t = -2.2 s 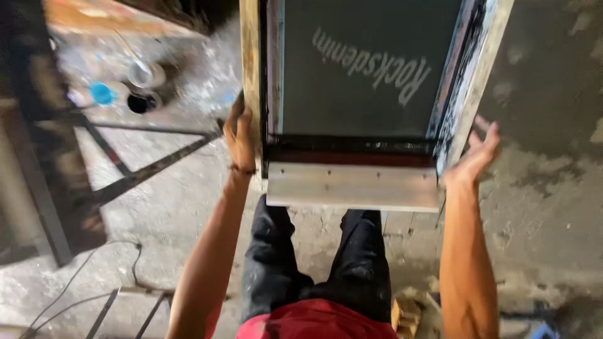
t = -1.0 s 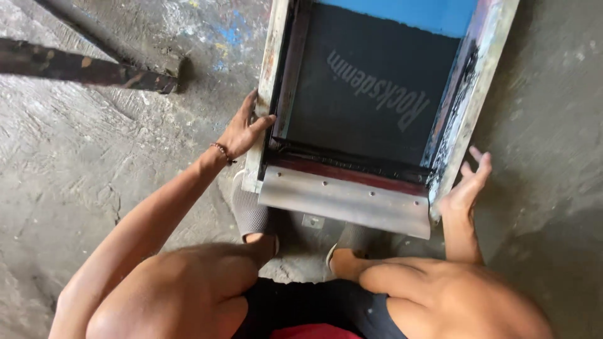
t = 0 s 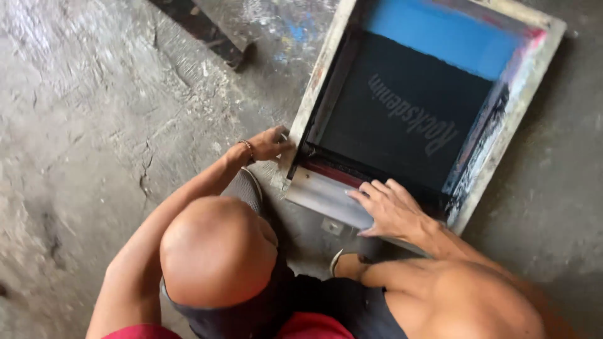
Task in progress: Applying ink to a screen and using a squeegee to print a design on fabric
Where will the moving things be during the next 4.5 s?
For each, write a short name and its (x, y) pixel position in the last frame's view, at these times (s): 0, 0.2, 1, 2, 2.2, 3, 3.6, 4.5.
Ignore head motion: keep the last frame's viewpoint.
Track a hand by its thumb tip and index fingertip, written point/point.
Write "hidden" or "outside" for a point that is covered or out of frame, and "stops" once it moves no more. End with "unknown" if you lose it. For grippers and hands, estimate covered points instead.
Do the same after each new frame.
wooden screen printing frame: (419, 108) (418, 100) (420, 94) stops
metal-handled squeegee: (344, 201) (349, 197) (384, 207) stops
black ink cup: hidden hidden hidden outside outside outside (193, 111) (284, 66)
ink-stained stirring stick: hidden hidden hidden hidden hidden outside (226, 66) (285, 40)
left hand: (295, 148)/(292, 139) (296, 142)/(293, 135) (224, 64)/(230, 59) outside outside outside (173, 106)/(203, 98) (257, 71)/(271, 75)
right hand: (361, 235)/(354, 194) (343, 230)/(350, 190) (224, 84)/(230, 70) outside outside (121, 35)/outside (215, 132)/(211, 88) (286, 42)/(292, 41)

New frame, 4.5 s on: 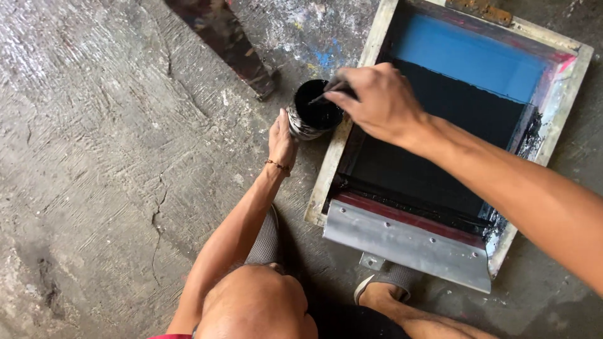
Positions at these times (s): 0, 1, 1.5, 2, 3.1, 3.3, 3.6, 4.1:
metal-handled squeegee: (408, 241) (399, 227) (399, 219) (389, 218) (400, 207) (399, 197) (401, 188) (442, 175)
black ink cup: (315, 108) (307, 118) stops
left hand: (282, 112)/(298, 116) (340, 210)/(341, 201) (347, 200)/(355, 185) (342, 197)/(343, 195) (348, 191)/(340, 181) (347, 184)/(344, 168) (330, 160)/(336, 145) (312, 128)/(300, 101)
right hand: (331, 93)/(337, 92) (467, 249)/(470, 237) (472, 237)/(487, 232) (462, 228)/(463, 230) (432, 218)/(450, 218) (432, 211)/(450, 212) (436, 201)/(455, 203) (476, 219)/(492, 218)

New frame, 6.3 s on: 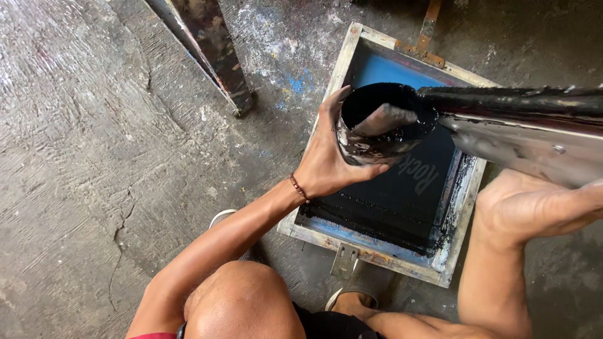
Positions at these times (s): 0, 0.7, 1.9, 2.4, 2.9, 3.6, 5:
metal-handled squeegee: (528, 137) (539, 129) (533, 188) (533, 129) (519, 107) (489, 129) (455, 175)
black ink cup: (384, 125) (403, 127) (367, 182) (365, 182) (365, 183) (359, 153) (319, 141)
ink-stained stirring stick: (384, 120) (416, 110) hidden hidden hidden (290, 136) (230, 127)
left hand: (382, 168)/(347, 88) (394, 180)/(356, 81) (354, 215)/(350, 143) (353, 214)/(351, 146) (350, 213)/(351, 145) (350, 200)/(343, 107) (323, 185)/(320, 136)
right hand: outside (486, 154)/(523, 149) (568, 209)/(557, 190) (536, 180)/(551, 129) (513, 162)/(501, 130) (468, 188)/(470, 184) (465, 216)/(479, 218)

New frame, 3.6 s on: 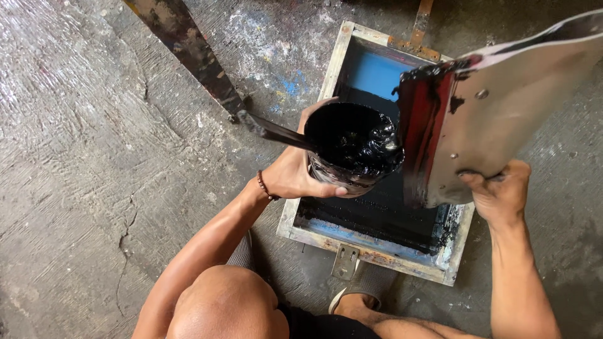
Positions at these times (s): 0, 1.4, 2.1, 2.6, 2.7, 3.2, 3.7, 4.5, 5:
metal-handled squeegee: (485, 118) (456, 167) (431, 171) (408, 174) (392, 180) (381, 221) (372, 225) (373, 219) (370, 235)
black ink cup: (351, 148) (312, 138) (307, 140) (298, 139) (282, 139) (259, 152) stops
ink-stained stirring stick: (278, 134) (219, 128) (215, 130) (223, 145) (221, 152) (236, 168) (254, 183) stops
left hand: (344, 194)/(333, 102) (317, 181)/(312, 133) (313, 181)/(304, 132) (305, 177)/(281, 119) (297, 176)/(268, 120) (272, 171)/(250, 144) (281, 221)/(271, 205) (322, 204)/(318, 206) (319, 224)/(312, 227)
right hand: (466, 179)/(469, 174) (467, 208)/(482, 209) (452, 208)/(468, 215) (437, 207)/(453, 209) (424, 209)/(440, 209) (400, 233)/(410, 229) (414, 245)/(417, 239) (414, 239)/(417, 232) (414, 254)/(413, 245)

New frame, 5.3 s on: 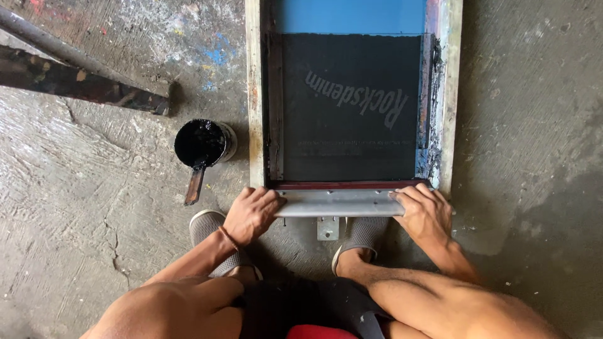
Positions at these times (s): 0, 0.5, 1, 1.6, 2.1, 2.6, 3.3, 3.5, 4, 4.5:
metal-handled squeegee: (341, 201) (348, 175) (349, 167) (349, 140) (449, 19) (522, 36) (505, 38) (504, 28) (484, 58) (454, 114)
black ink cup: (204, 143) (204, 143) (204, 143) (204, 143) (206, 135) (271, 118) (298, 109) (302, 107) (309, 113) (296, 123)
ink-stained stirring stick: (195, 183) (195, 183) (195, 183) (195, 183) (168, 157) (214, 138) (267, 97) (273, 78) (266, 75) (185, 124)
left hand: (281, 207)/(275, 206) (278, 183)/(270, 174) (281, 175)/(273, 163) (226, 183)/(213, 174) (231, 149)/(190, 134) (292, 154)/(234, 91) (310, 151)/(253, 82) (317, 149)/(254, 76) (320, 167)/(252, 71) (308, 186)/(237, 78)
right hand: (394, 207)/(395, 198) (384, 178)/(394, 170) (381, 172)/(395, 165) (399, 157)/(412, 154) (396, 115)/(409, 104) (508, 90)/(523, 37) (461, 93)/(489, 62) (422, 86)/(464, 82) (388, 126)/(421, 107) (415, 134)/(445, 123)

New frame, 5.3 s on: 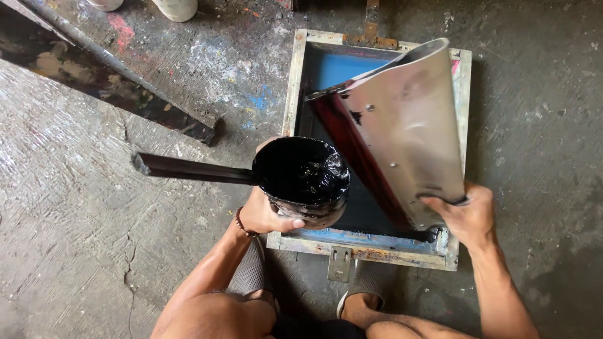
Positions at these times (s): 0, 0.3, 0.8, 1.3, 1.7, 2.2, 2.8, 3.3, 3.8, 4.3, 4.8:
metal-handled squeegee: (400, 137) (384, 133) (400, 129) (387, 115) (387, 113) (385, 119) (354, 137) (495, 98) (479, 162) (441, 184) (484, 149)
black ink cup: (301, 181) (296, 175) (290, 146) (292, 136) (298, 125) (296, 119) (292, 124) (323, 152) (341, 173) (314, 170) (309, 147)
ink-stained stirring stick: (196, 170) (183, 157) (178, 128) (194, 110) (210, 81) (209, 58) (224, 51) (261, 69) (292, 72) (233, 68) (235, 55)
left hand: (299, 224)/(294, 169) (305, 218)/(304, 177) (308, 185)/(300, 146) (309, 170)/(265, 122) (323, 158)/(276, 121) (320, 148)/(271, 112) (315, 143)/(263, 111) (325, 187)/(292, 129) (330, 210)/(302, 135) (306, 209)/(278, 137) (311, 185)/(270, 122)
right hand: (425, 202)/(433, 194) (406, 200)/(415, 196) (403, 197)/(416, 195) (386, 185)/(400, 191) (387, 182)/(404, 202) (386, 183)/(405, 204) (387, 186)/(409, 195) (450, 169)/(459, 187) (435, 180)/(460, 163) (449, 197)/(467, 184) (464, 197)/(475, 204)

